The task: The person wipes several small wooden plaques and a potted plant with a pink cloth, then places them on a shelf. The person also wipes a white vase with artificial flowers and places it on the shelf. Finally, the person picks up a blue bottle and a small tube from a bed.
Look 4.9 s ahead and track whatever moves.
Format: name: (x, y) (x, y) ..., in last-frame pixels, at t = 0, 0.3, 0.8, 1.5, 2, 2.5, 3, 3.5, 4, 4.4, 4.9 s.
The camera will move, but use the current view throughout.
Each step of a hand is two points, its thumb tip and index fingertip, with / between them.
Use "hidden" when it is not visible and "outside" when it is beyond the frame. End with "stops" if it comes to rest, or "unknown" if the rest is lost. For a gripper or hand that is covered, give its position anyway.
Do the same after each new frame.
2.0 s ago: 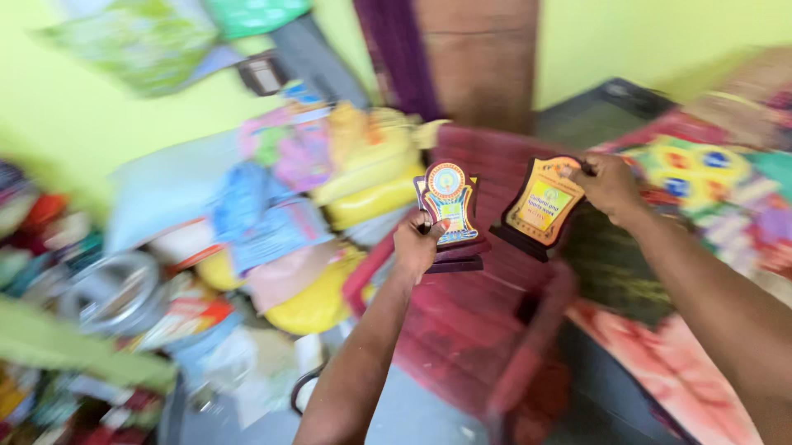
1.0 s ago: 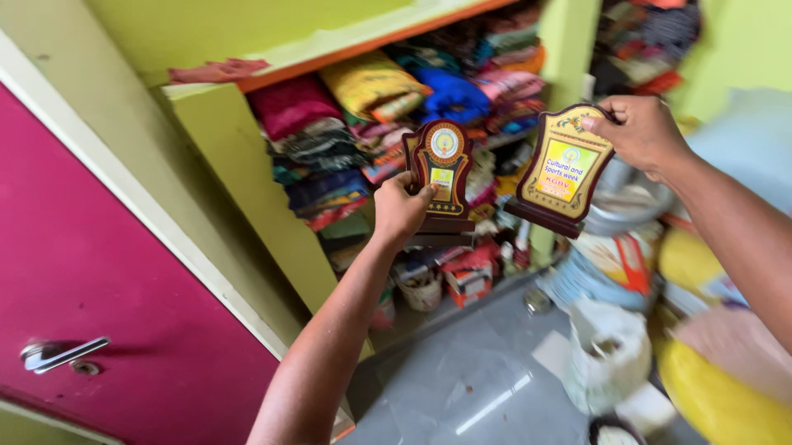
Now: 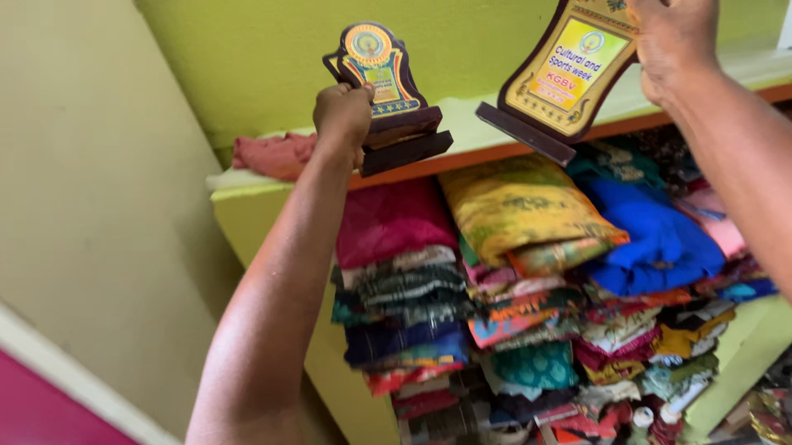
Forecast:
yellow shield-shaped wooden plaque: (574, 110) (517, 61) (493, 109) (493, 109) (500, 115) (521, 17) (540, 45) (534, 67) (530, 91) (535, 70) (529, 65)
round-topped wooden plaque: (381, 80) (397, 79) (415, 111) stops
yellow shield-shaped wooden plaque: (403, 151) (419, 120) (428, 114) stops
pink cloth: (275, 155) (275, 155) (275, 155) (379, 40) (586, 36) (598, 33) (608, 37) outside outside outside (572, 37)
left hand: (372, 85)/(373, 100) (385, 82)/(383, 93) (378, 70)/(355, 99) (358, 63)/(335, 44) (504, 112)/(499, 87) (529, 74)/(533, 61) (537, 4)/outside (521, 13)/(528, 6) (508, 6)/(543, 3) (527, 9)/(550, 11) (520, 14)/(536, 19)

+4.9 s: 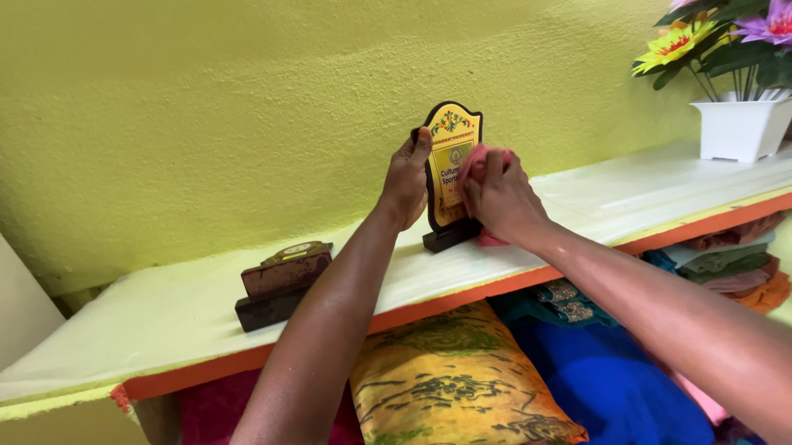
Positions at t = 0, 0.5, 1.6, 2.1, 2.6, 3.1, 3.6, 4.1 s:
yellow shield-shaped wooden plaque: (450, 176) (451, 190) (456, 174) (454, 173) (440, 151) (410, 168) (408, 171) (358, 138)
pink cloth: (483, 179) (457, 128) (478, 230) (464, 235) (507, 157) (434, 118) (429, 120) (421, 249)
left hand: (422, 130)/(444, 133) (416, 130)/(453, 130) (446, 147)/(451, 141) (443, 147)/(446, 139) (409, 122)/(398, 106) (386, 118)/(435, 106) (369, 105)/(439, 95) (340, 105)/(352, 83)
right hand: (466, 179)/(486, 155) (451, 170)/(453, 111) (479, 244)/(473, 238) (481, 246)/(456, 242) (504, 145)/(495, 102) (408, 87)/(411, 44) (379, 55)/(393, 20) (394, 181)/(406, 167)

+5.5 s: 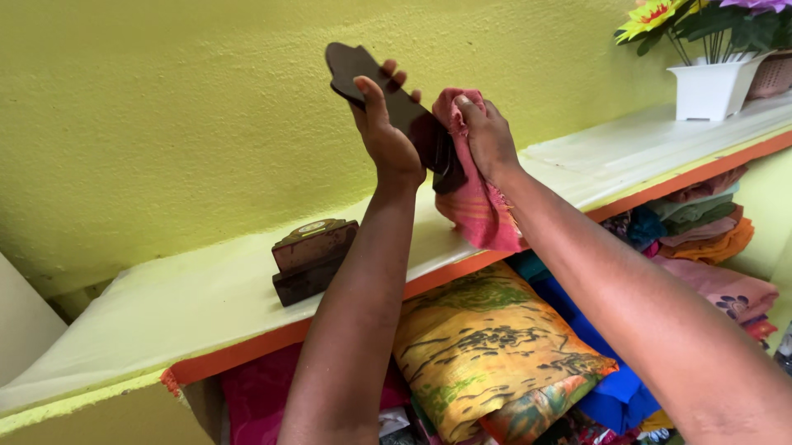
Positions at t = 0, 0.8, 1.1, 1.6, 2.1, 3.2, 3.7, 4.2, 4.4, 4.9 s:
yellow shield-shaped wooden plaque: (398, 111) (382, 85) (462, 78) outside (719, 46) (705, 63) (716, 61) stops
round-topped wooden plaque: (313, 244) (313, 244) (313, 244) (313, 244) (313, 244) (313, 244) (313, 244) (313, 244) (313, 244) (349, 219)
pink cloth: (473, 185) (489, 199) (483, 201) (483, 201) (483, 201) (483, 201) (483, 201) (514, 203) (509, 202) (469, 214)
left hand: (362, 81)/(369, 59) (412, 66)/(306, 57) (450, 73)/(349, 44) outside (626, 62)/(634, 9) (625, 82)/(627, 22) (590, 72)/(606, 50) (404, 161)/(378, 152) (347, 189)/(309, 228) (378, 219)/(322, 234)
right hand: (460, 96)/(451, 109) (448, 150)/(468, 127) (468, 162)/(468, 144) (619, 53)/(614, 42) (666, 81)/(661, 79) (669, 100)/(659, 90) (660, 73)/(649, 75) (465, 200)/(466, 170) (450, 193)/(458, 164) (423, 197)/(423, 175)

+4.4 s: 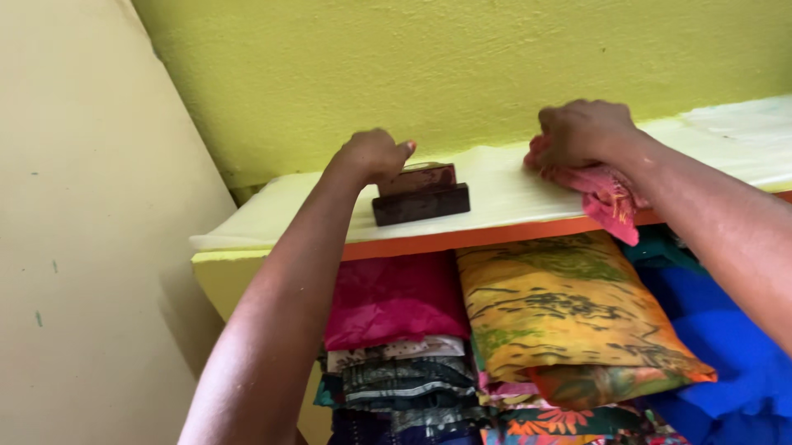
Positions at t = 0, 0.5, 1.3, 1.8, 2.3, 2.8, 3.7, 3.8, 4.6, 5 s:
round-topped wooden plaque: (418, 177) (428, 172) (520, 146) (589, 127) (537, 139) (536, 65) (506, 53) (484, 63) (491, 67) (496, 70)
pink cloth: (594, 185) (543, 189) (561, 85) (630, 85) (556, 67) (625, 42) (644, 68) (579, 83) (603, 66) (559, 108)
left hand: (424, 142)/(390, 171) (443, 174)/(400, 179) (555, 117)/(547, 130) (572, 125)/(576, 111) (523, 85)/(537, 120) (518, 82)/(526, 77) (516, 70)/(519, 61) (493, 74)/(490, 56) (510, 81)/(519, 73) (513, 85)/(530, 85)
right hand: (526, 164)/(547, 136) (495, 163)/(504, 142) (543, 104)/(542, 70) (632, 1)/(640, 15) (521, 97)/(524, 62) outside (650, 22)/(648, 26) (570, 74)/(596, 28) (589, 14)/outside (549, 59)/(574, 25)

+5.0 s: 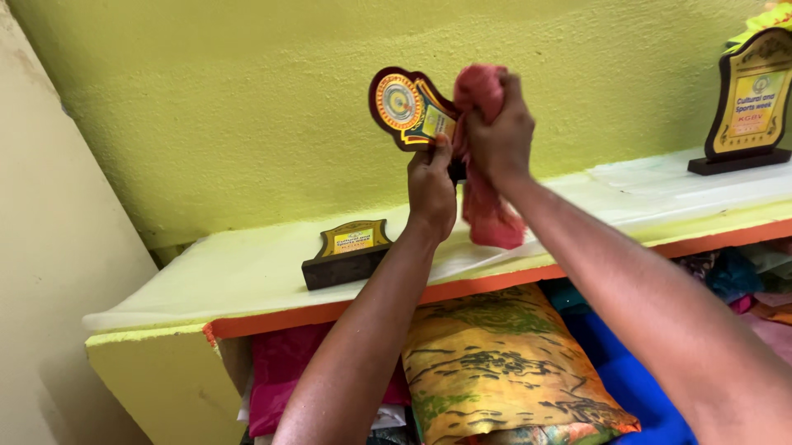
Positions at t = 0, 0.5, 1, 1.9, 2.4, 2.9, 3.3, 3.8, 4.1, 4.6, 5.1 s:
round-topped wooden plaque: (423, 117) (390, 115) (438, 102) (448, 97) (514, 150) (421, 122) (430, 127) (407, 121) (426, 126) (433, 125) (430, 138)
pink cloth: (485, 155) (450, 145) (545, 114) (493, 201) (513, 235) (495, 136) (483, 171) (471, 187) (504, 136) (482, 173) (534, 193)
left hand: (441, 133)/(457, 133) (406, 127)/(424, 111) (442, 122)/(450, 110) (465, 127)/(427, 105) (537, 214)/(489, 106) (449, 126)/(435, 95) (435, 129)/(462, 100) (409, 127)/(442, 94) (442, 134)/(441, 97) (440, 130)/(471, 123) (428, 129)/(464, 122)
right hand: (472, 110)/(491, 79) (437, 145)/(458, 90) (548, 44)/(554, 26) (463, 149)/(462, 110) (486, 149)/(489, 108) (490, 87)/(497, 69) (473, 121)/(468, 95) (466, 147)/(471, 111) (500, 100)/(504, 67) (459, 115)/(460, 95) (486, 135)/(468, 131)

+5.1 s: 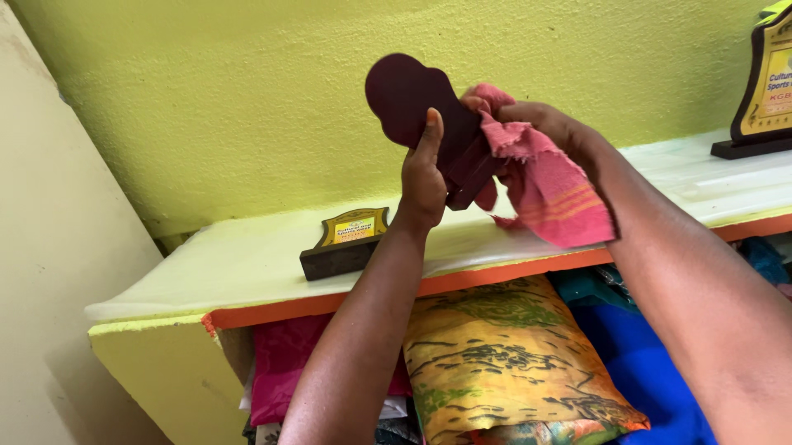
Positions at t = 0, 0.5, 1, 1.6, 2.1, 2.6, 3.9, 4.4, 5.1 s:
round-topped wooden plaque: (427, 121) (417, 121) (611, 58) outside outside outside (653, 149) stops
yellow shield-shaped wooden plaque: (349, 239) (349, 239) (349, 239) (349, 239) (349, 239) (349, 239) (370, 220) (422, 135) (447, 192)
pink cloth: (542, 179) (501, 224) (531, 214) (531, 214) (531, 214) (531, 214) (461, 205) (495, 132) (401, 92)
left hand: (427, 113)/(467, 104) (394, 110)/(420, 109) (598, 82)/(514, 90) (699, 96)/(680, 69) (671, 116)/(665, 91) (679, 127)/(650, 93) (373, 227)/(335, 226) (420, 172)/(408, 145) (451, 202)/(436, 156)
right hand: (493, 118)/(474, 115) (450, 217)/(444, 174) (620, 72)/(596, 81) (760, 78)/(761, 50) (742, 102)/(736, 79) (743, 94)/(748, 60) (446, 202)/(442, 169) (499, 127)/(507, 98) (388, 134)/(389, 91)

